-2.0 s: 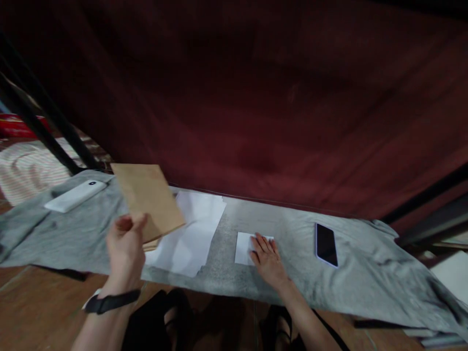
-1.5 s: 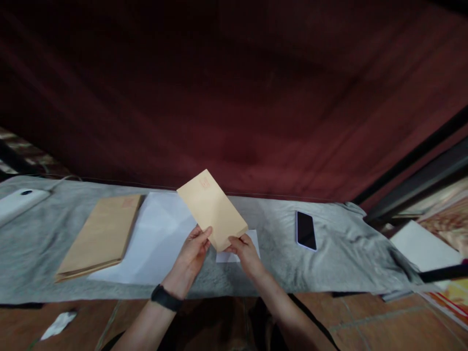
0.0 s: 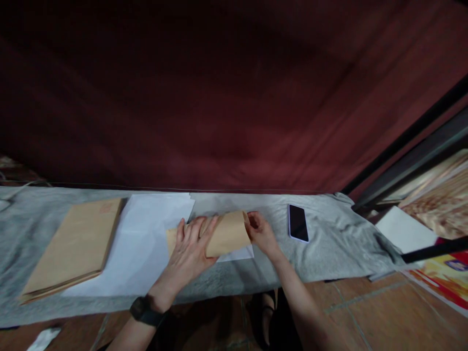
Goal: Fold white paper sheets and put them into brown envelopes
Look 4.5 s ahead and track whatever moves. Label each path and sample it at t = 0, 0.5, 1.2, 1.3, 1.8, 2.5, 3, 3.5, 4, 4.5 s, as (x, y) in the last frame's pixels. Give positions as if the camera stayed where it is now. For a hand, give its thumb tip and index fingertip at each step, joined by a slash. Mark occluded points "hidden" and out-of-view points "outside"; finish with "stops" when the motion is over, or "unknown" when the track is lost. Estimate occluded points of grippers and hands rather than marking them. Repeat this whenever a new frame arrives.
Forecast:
brown envelope: (211, 237) (199, 231) (184, 236) (182, 235) (181, 235) (189, 235) (201, 234) (205, 233) (207, 231) (221, 214)
folded white paper: (235, 253) (235, 253) (231, 243) (241, 234) (238, 226) (237, 230) (238, 223) (240, 223) (241, 230) hidden
left hand: (214, 251)/(216, 218) (203, 243)/(199, 213) (184, 252)/(187, 217) (183, 253)/(188, 217) (186, 251)/(188, 216) (192, 249)/(196, 215) (203, 249)/(207, 216) (209, 248)/(211, 215) (211, 247)/(210, 216) (214, 231)/(201, 210)
right hand: (245, 222)/(245, 220) (252, 220)/(249, 224) (246, 240)/(247, 239) (252, 231)/(252, 229) (250, 224)/(250, 225) (249, 223)/(246, 228) (236, 227)/(230, 233) (239, 231)/(237, 233) (240, 231)/(242, 221) (245, 227)/(244, 225)

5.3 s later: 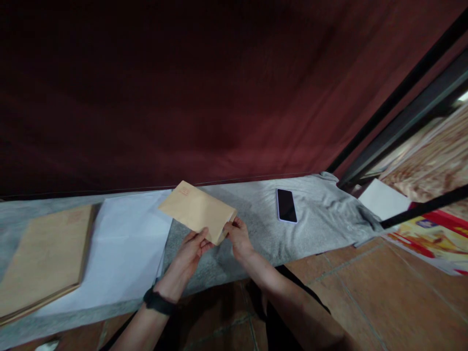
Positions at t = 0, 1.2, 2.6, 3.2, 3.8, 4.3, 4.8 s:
brown envelope: (198, 211) (211, 222) stops
left hand: (210, 230)/(210, 227) (197, 233)/(195, 223) (220, 250)/(222, 231) (216, 284)/(223, 248) (213, 292)/(223, 254) (209, 291)/(224, 254) (209, 286)/(223, 254)
right hand: (223, 225)/(222, 221) (213, 243)/(212, 226) (227, 232)/(219, 235) (215, 223)/(210, 211) (212, 232)/(209, 216) (198, 226)/(192, 217) (203, 232)/(197, 222)

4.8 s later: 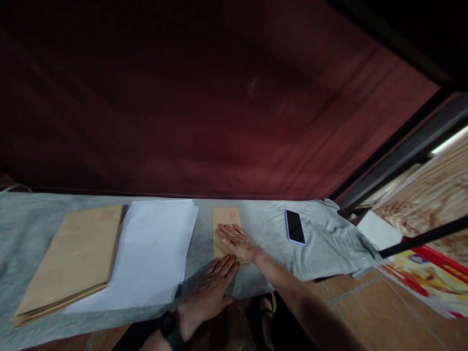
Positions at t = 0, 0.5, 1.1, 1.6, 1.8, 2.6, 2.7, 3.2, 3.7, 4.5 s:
left hand: (227, 297)/(240, 267) (230, 274)/(239, 269) (232, 245)/(236, 232) (232, 278)/(236, 253) (233, 275)/(235, 255) (226, 261)/(230, 254) (225, 262)/(231, 255) (246, 292)/(244, 261) stops
right hand: (222, 242)/(216, 232) (252, 254)/(236, 258) (243, 266)/(235, 262) (244, 268)/(237, 263) (244, 267)/(237, 265) (244, 260)/(241, 261) (244, 259)/(241, 260) (242, 254)/(235, 245) (230, 223)/(226, 212) (226, 232)/(219, 225)

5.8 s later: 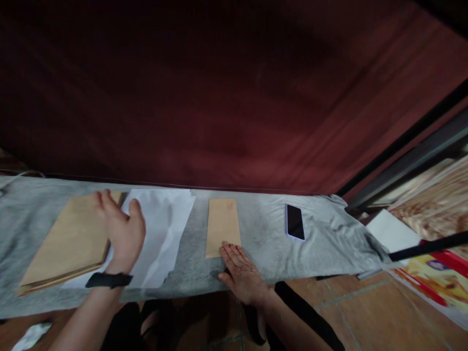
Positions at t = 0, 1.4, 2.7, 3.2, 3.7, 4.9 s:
left hand: (147, 200)/(116, 189) (223, 265)/(221, 239) (235, 234)/(238, 222) (213, 253)/(212, 235) (224, 246)/(213, 225) (214, 243)/(214, 233)
right hand: (221, 278)/(220, 250) (229, 275)/(226, 251) (225, 279)/(228, 253) (227, 276)/(227, 252) (226, 261)/(226, 245) (238, 243)/(241, 244)

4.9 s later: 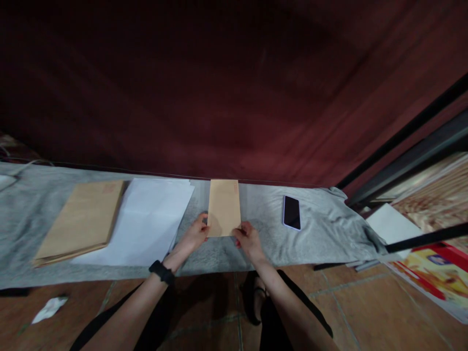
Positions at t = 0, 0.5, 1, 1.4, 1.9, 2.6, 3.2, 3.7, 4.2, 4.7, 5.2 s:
right hand: (234, 230)/(237, 231) (238, 233)/(238, 225) (220, 245)/(224, 226) (219, 246)/(224, 226) (227, 241)/(223, 228) (229, 238)/(224, 229) (229, 252)/(232, 231) (235, 240)/(232, 232) (227, 247)/(226, 232) (231, 250)/(231, 232) (235, 243)/(232, 231)

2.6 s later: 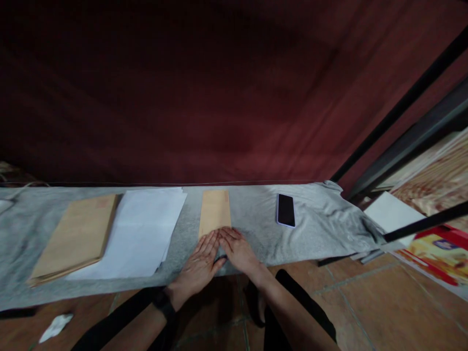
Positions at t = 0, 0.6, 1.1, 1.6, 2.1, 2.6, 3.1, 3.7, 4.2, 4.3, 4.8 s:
left hand: (222, 260)/(222, 237) (220, 265)/(214, 240) (223, 259)/(216, 239) (227, 262)/(224, 238) (227, 262)/(222, 241) (220, 253)/(215, 240) (215, 242)/(220, 230) (227, 207)/(229, 198) (225, 224)/(230, 213) (225, 231)/(229, 218) (227, 257)/(231, 236)
right hand: (221, 242)/(217, 233) (223, 256)/(225, 234) (227, 244)/(225, 236) (220, 251)/(219, 236) (224, 254)/(224, 236) (227, 246)/(225, 235) (222, 242)/(217, 238) (230, 238)/(220, 238) (232, 230)/(223, 233) (233, 226)/(225, 228) (226, 221)/(221, 214)

